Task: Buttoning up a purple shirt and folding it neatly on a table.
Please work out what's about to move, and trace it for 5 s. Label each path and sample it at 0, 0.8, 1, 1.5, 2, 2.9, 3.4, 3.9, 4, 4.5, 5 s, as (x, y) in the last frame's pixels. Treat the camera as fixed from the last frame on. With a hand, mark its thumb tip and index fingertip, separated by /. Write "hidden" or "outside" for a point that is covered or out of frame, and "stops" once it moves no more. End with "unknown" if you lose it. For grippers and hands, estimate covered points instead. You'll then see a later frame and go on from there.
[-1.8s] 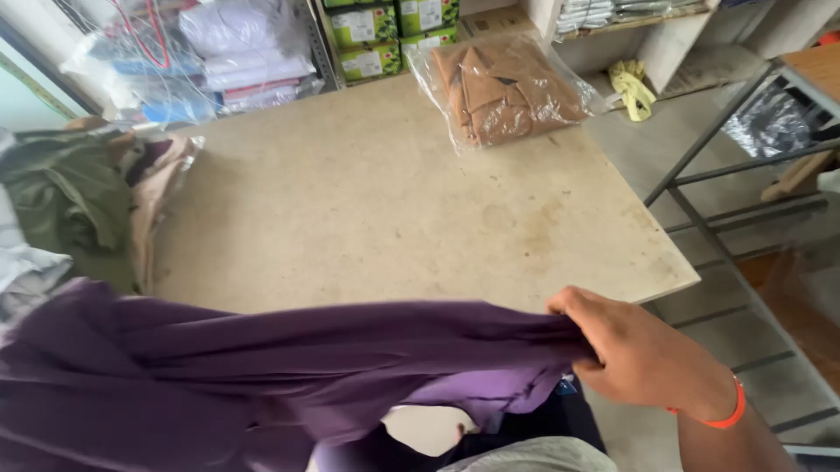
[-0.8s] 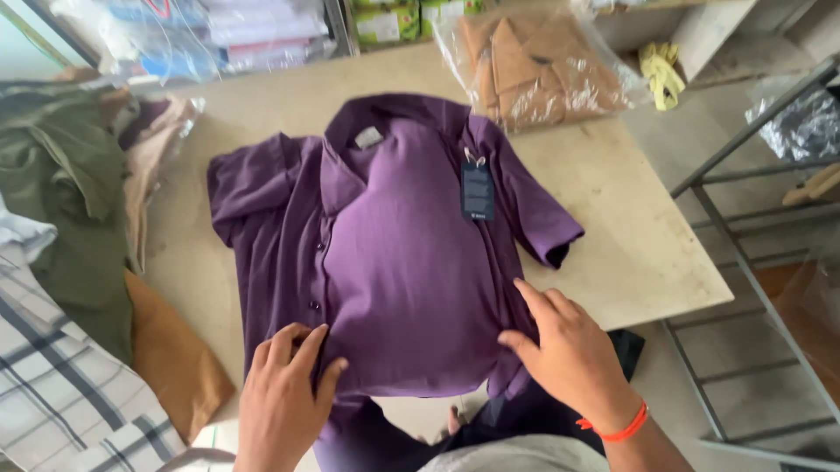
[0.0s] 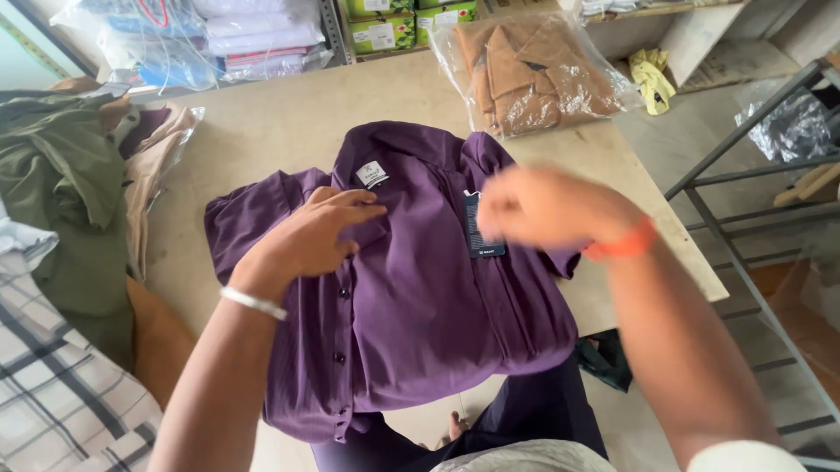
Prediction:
purple button-up shirt: (409, 282) (414, 275) (423, 270) (416, 276) (417, 279) (428, 286) (428, 285) (427, 279) stops
left hand: (351, 245)/(385, 210) (383, 198)/(382, 188) (385, 181)/(385, 171) (384, 235)/(365, 225) (373, 219)/(373, 215) (388, 265)/(373, 263) (390, 265)/(373, 268) (403, 249)/(396, 256) (407, 249)/(401, 255) (406, 250)/(404, 257) (407, 254)/(404, 261)
right hand: (490, 224)/(485, 223) (439, 176)/(443, 163) (422, 213)/(414, 193) (434, 261)/(399, 230) (442, 254)/(442, 243) (453, 232)/(455, 234) (443, 239)/(438, 241) (434, 246)/(426, 244) (432, 247)/(424, 246) (425, 246)/(423, 242) (428, 268)/(452, 244)

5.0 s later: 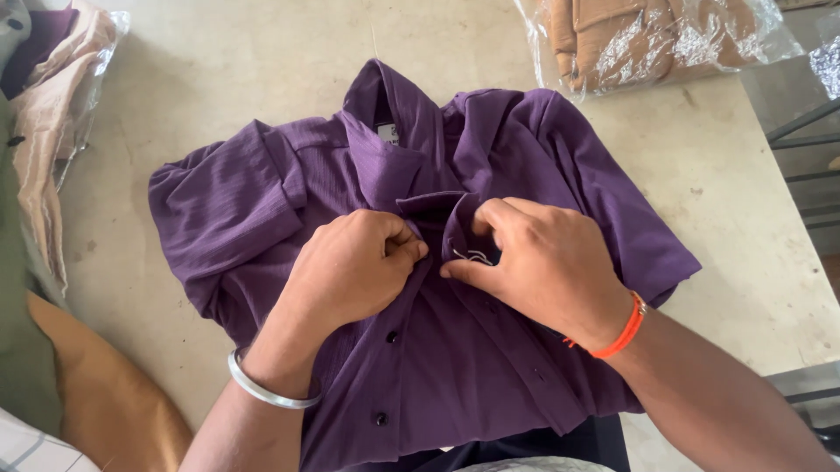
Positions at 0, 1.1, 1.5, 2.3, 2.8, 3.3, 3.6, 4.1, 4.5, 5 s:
purple button-up shirt: (436, 288) (436, 290) (437, 293) (440, 300) (443, 297) (441, 300) (431, 293) (444, 308) (412, 320) (415, 370)
left hand: (417, 247)/(411, 251) (418, 248)/(418, 252) (425, 251)/(423, 251) (439, 266)/(427, 265) (429, 264)/(424, 270) (436, 260)/(427, 272) (418, 239)/(410, 238) (412, 409)/(357, 333) outside/(370, 410) outside/(385, 444)
right hand: (448, 274)/(486, 240) (451, 265)/(449, 268) (470, 265)/(457, 258) (441, 274)/(451, 260) (448, 273)/(447, 252) (461, 259)/(453, 252) (516, 365)/(537, 324) (534, 438)/(534, 408) outside/(462, 468) (429, 417)/(445, 401)

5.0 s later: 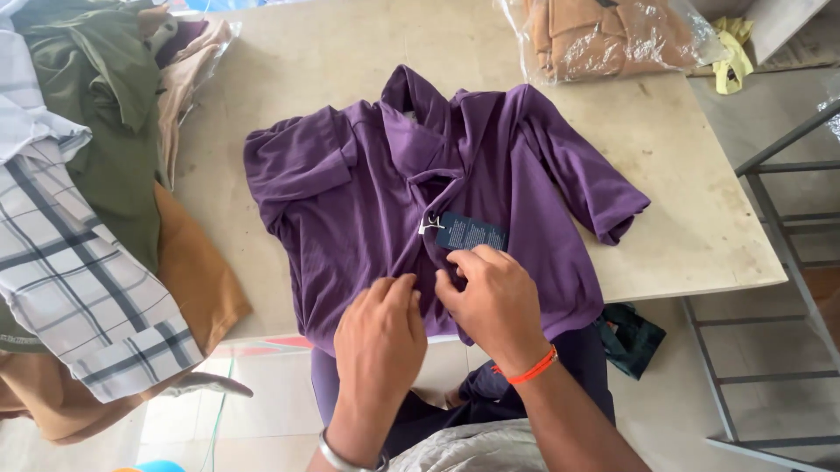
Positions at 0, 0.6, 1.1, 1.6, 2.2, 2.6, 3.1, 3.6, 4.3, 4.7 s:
left hand: (412, 294)/(411, 280) (422, 281)/(407, 289) (428, 264)/(420, 271) (434, 260)/(425, 268) (436, 256)/(428, 263) (437, 266)/(432, 273) (437, 269)/(435, 279) (438, 270)/(434, 282) (434, 267)/(432, 272) (442, 276)/(440, 279)
right hand: (442, 267)/(453, 259) (457, 268)/(449, 266) (440, 298)/(440, 270) (451, 272)/(454, 265) (456, 269)/(452, 268) (451, 276)/(451, 276) (457, 279)/(454, 280) (463, 280)/(452, 279) (447, 280)/(447, 265) (443, 281)/(446, 265)

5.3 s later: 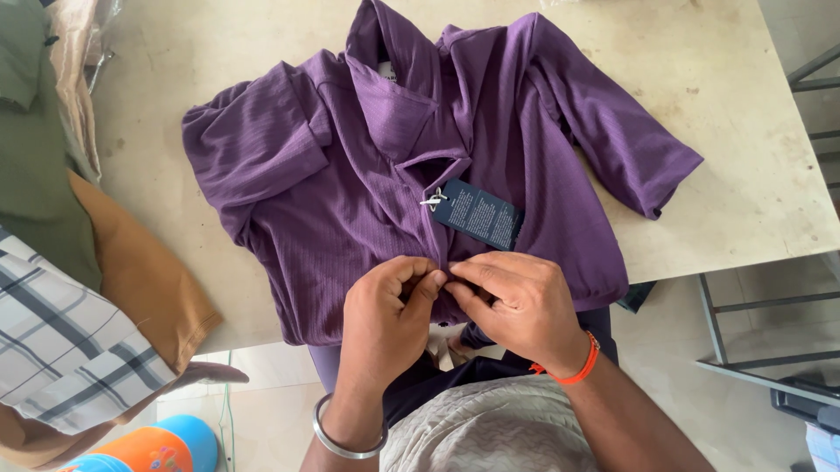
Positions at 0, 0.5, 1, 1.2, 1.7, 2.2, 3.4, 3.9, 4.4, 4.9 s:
purple button-up shirt: (433, 205) (432, 207) (434, 213) (435, 213) (432, 213) (437, 217) stops
left hand: (438, 274)/(432, 272) (433, 277)/(433, 272) (445, 292)/(443, 286) (439, 283)/(437, 278) (433, 278)/(430, 275) (436, 285)/(439, 282) (441, 296)/(439, 286) (443, 289)/(449, 280) (437, 290)/(444, 282) (425, 288)/(426, 257)
right hand: (452, 284)/(457, 267) (448, 293)/(453, 272) (455, 273)/(452, 260) (449, 301)/(447, 266) (447, 298)/(444, 269) (441, 300)/(441, 267) (449, 295)/(450, 269) (450, 294)/(456, 267) (446, 298)/(465, 285) (481, 291)/(464, 268)

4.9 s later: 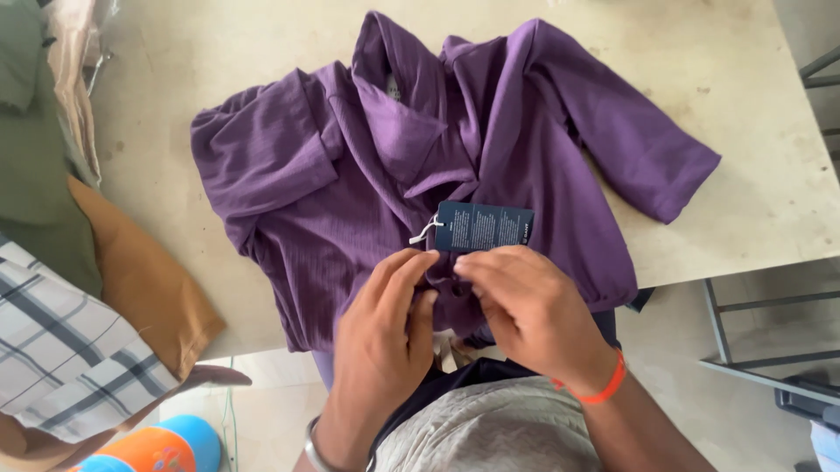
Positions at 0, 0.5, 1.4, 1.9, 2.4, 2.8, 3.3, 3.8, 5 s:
purple button-up shirt: (436, 216) (444, 186) (443, 184) (454, 181) stops
left hand: (424, 284)/(424, 253) (416, 186)/(387, 125) (441, 195)/(436, 182) (440, 193)/(426, 183) (446, 191)/(436, 188) (447, 181)/(440, 177) (452, 175)/(451, 186) (452, 185)/(449, 168) (443, 177)/(440, 167)
right hand: (481, 288)/(464, 264) (472, 203)/(468, 159) (467, 185)/(481, 166) (487, 175)/(477, 169) (476, 183)/(467, 172) (463, 188)/(461, 182) (464, 180)/(462, 174) (464, 177)/(463, 175) (468, 172)/(457, 169)

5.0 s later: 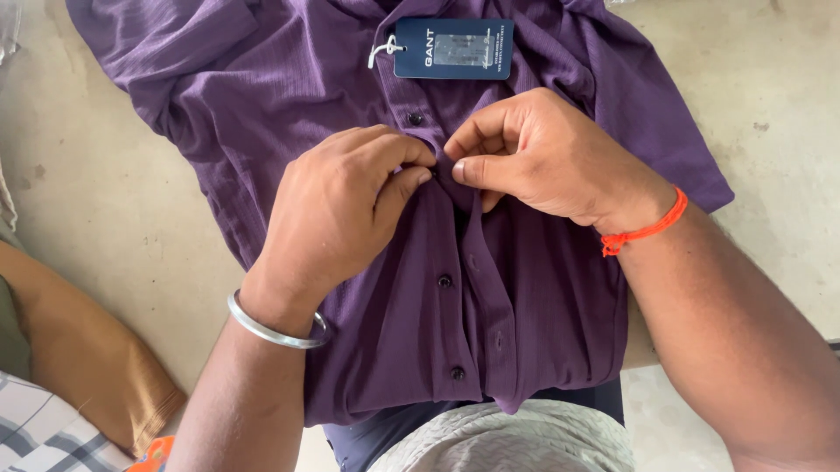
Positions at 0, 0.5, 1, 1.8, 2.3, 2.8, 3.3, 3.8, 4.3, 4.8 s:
purple button-up shirt: (440, 184) (440, 184) (436, 189) (434, 190) (432, 190) (430, 188) (426, 199) (425, 206) (409, 193) (423, 202)
left hand: (425, 170)/(422, 159) (427, 185)/(430, 167) (421, 175)/(430, 147) (425, 170)/(420, 155) (422, 163)/(419, 152) (418, 165)/(420, 149) (414, 189)/(413, 174) (416, 196)/(427, 150) (377, 147)/(382, 134) (429, 221)/(401, 198)
right hand: (456, 168)/(444, 168) (454, 175)/(444, 172) (442, 182)/(435, 167) (437, 177)/(431, 154) (439, 175)/(433, 149) (442, 168)/(442, 149) (437, 172)/(447, 168) (440, 163)/(461, 173) (436, 232)/(464, 211) (457, 247)/(483, 236)

